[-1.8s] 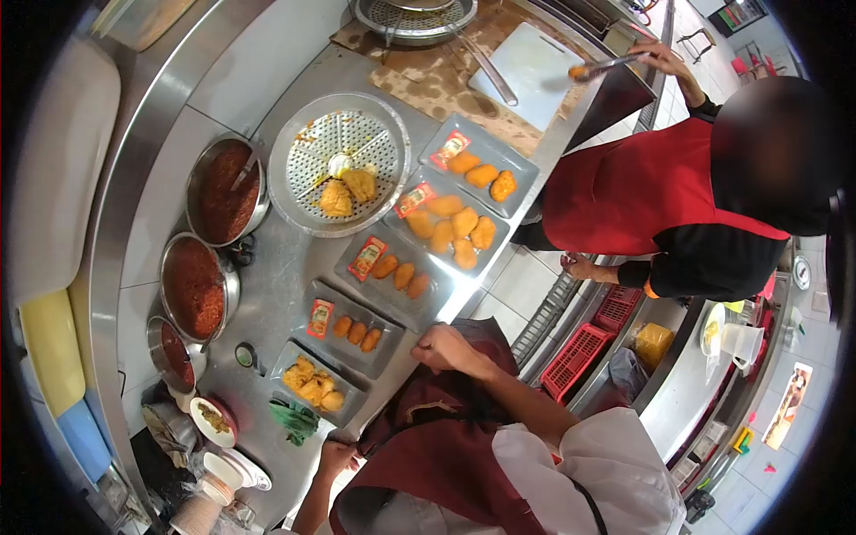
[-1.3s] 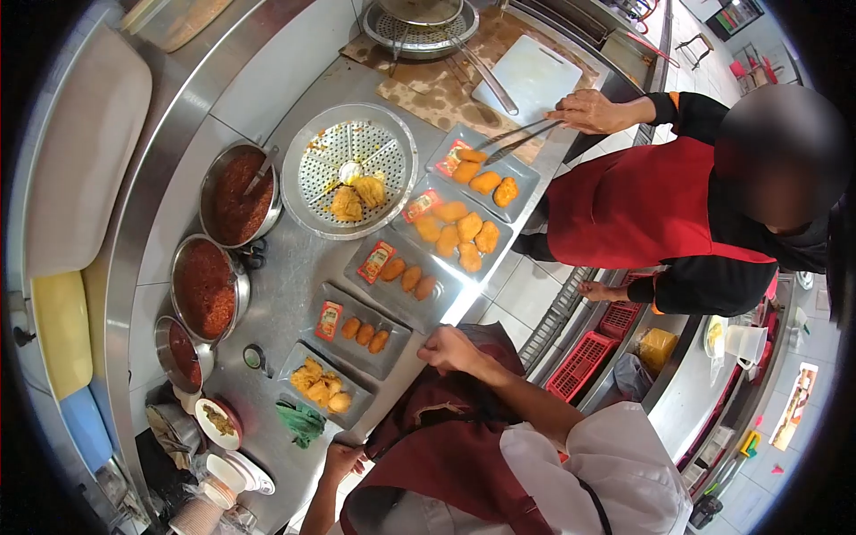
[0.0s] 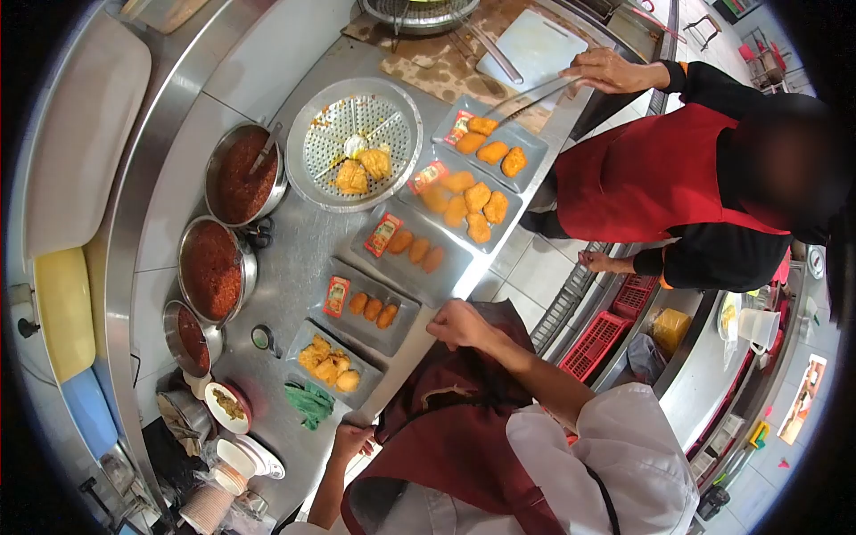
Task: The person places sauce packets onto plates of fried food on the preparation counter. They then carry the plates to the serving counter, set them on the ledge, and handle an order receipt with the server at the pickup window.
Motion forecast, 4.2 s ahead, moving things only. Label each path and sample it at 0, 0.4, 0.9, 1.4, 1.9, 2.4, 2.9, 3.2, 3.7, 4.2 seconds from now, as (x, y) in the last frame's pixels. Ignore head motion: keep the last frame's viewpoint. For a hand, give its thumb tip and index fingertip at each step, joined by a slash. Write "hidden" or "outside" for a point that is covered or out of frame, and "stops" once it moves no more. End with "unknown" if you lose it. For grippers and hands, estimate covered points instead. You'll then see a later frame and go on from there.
left hand: (376, 424)/(373, 438) (374, 426)/(373, 440) (373, 427)/(373, 441) (370, 428)/(368, 436) (372, 431)/(371, 441) (372, 428)/(370, 439) (383, 405)/(382, 414) (383, 401)/(381, 410) (378, 412)/(377, 421) (372, 429)/(371, 437)

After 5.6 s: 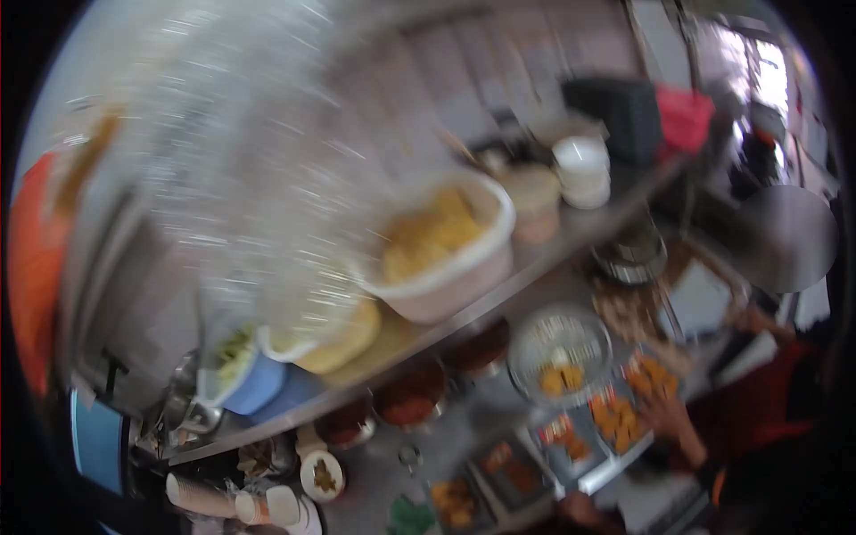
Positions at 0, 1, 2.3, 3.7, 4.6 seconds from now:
left hand: outside outside outside (531, 509)/(534, 507) (521, 499)/(531, 500)
right hand: (555, 503)/(558, 496) (582, 474)/(592, 469) (598, 462)/(591, 468) stops

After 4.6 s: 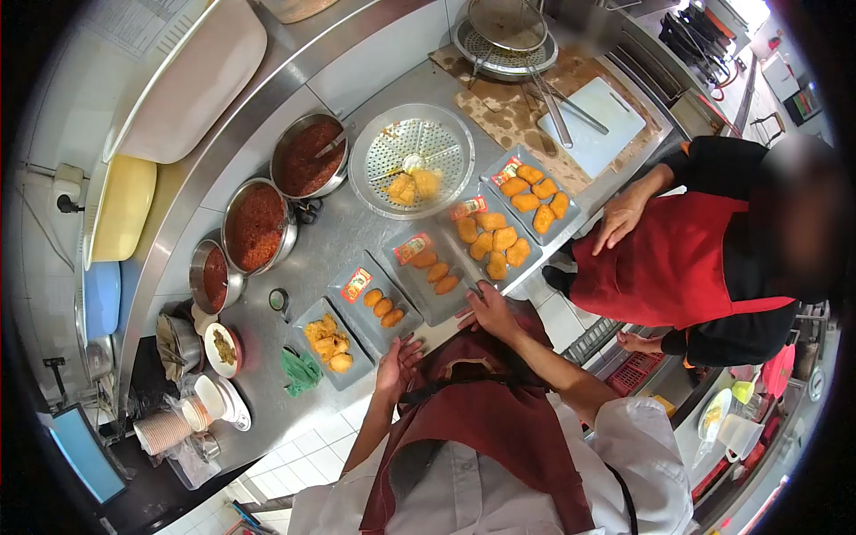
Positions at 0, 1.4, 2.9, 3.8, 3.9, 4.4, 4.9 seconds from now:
gray plate of three croquettes with sauce packet: (374, 301) (365, 297) (392, 309) (564, 485) (584, 500) (634, 511) (643, 506)
gray plate of three croquettes with sauce packet: (429, 269) (415, 275) (466, 322) (563, 534) outside outside (613, 532)
left hand: (396, 339)/(411, 337) (384, 337)/(380, 330) (389, 357)/(383, 345) (530, 485)/(537, 473) (554, 500)/(559, 490) (620, 507)/(621, 503) (628, 504)/(629, 499)
right hand: (467, 296)/(466, 293) (454, 295)/(449, 273) (495, 359)/(496, 334) outside outside outside outside

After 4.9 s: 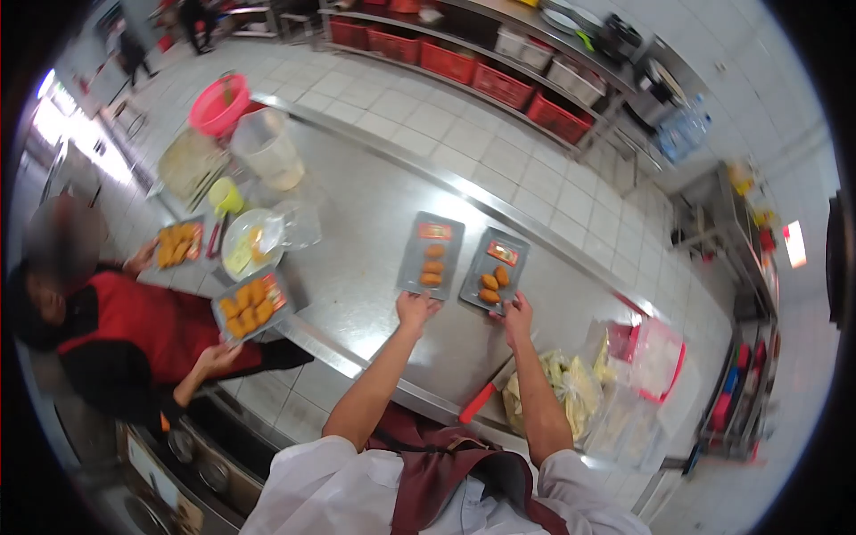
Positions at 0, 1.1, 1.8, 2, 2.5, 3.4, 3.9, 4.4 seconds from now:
gray plate of three croquettes with sauce packet: (432, 255) (414, 242) stops
gray plate of three croquettes with sauce packet: (495, 270) (466, 262) stops
gray plate of battered fried pieces: outside outside outside outside (638, 509) (705, 398) (720, 298) (698, 218)
left hand: (429, 291)/(426, 287) outside outside outside (596, 494)/(586, 479) (598, 479)/(582, 475) (708, 360)/(705, 356) (707, 288)/(704, 286)
right hand: (504, 300)/(512, 288) outside outside outside (640, 522)/(641, 514) (711, 413)/(709, 408) (727, 311)/(723, 303) (708, 225)/(702, 218)

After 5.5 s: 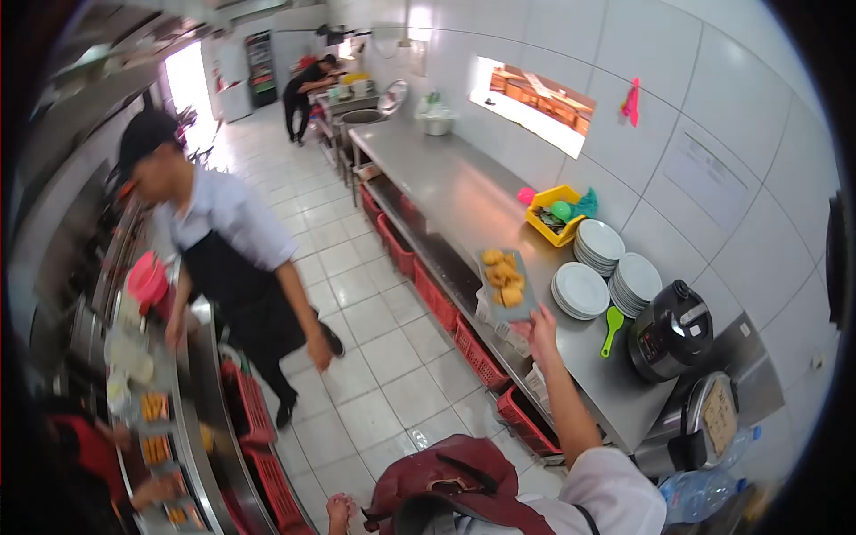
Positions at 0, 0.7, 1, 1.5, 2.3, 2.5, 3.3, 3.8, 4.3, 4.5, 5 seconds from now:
gray plate of three croquettes with sauce packet: (170, 484) (170, 484) (170, 484) (170, 484) (170, 484) (170, 484) (181, 485) (187, 465) (223, 428) (243, 407) (311, 343)
gray plate of three croquettes with sauce packet: (182, 515) (182, 515) (182, 515) (182, 515) (182, 515) (182, 515) (197, 522) (193, 509) (202, 469) (212, 441) (258, 357)
gray plate of battered fried pieces: (506, 282) (552, 149) (564, 147) hidden hidden hidden hidden hidden hidden hidden hidden
left hand: (344, 498)/(344, 493) (382, 332)/(383, 337) (383, 318)/(383, 322) unknown
right hand: (533, 312)/(532, 301) (553, 154)/(555, 153) (562, 147)/(564, 147) unknown

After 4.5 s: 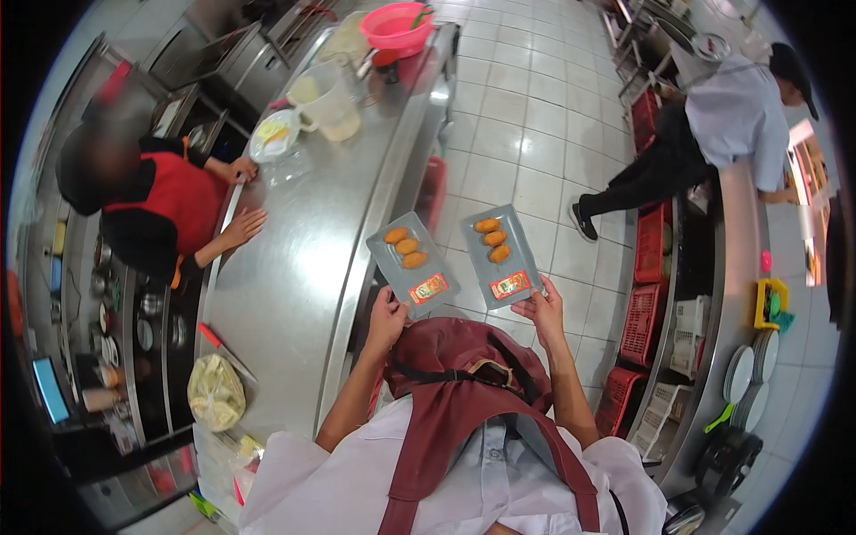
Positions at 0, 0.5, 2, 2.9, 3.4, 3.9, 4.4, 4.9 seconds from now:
gray plate of three croquettes with sauce packet: (502, 257) (615, 245) (788, 281) (794, 225) (787, 228) (790, 235) (795, 237) (797, 212)
gray plate of three croquettes with sauce packet: (413, 263) (550, 208) (780, 236) (790, 175) (791, 170) (791, 173) stops
left hand: (408, 303)/(400, 288) (521, 240)/(519, 223) (771, 230)/(768, 224) (784, 165)/(782, 166) (786, 159)/(784, 161) (787, 163)/(784, 165) (789, 166)/(787, 166) (782, 171)/(779, 168)
right hand: (534, 289)/(533, 275) (625, 286)/(627, 279) (781, 305)/(780, 303) (796, 239)/(794, 240) (791, 239)/(789, 241) (794, 243)/(792, 246) (799, 244)/(797, 246) (800, 224)/(798, 225)

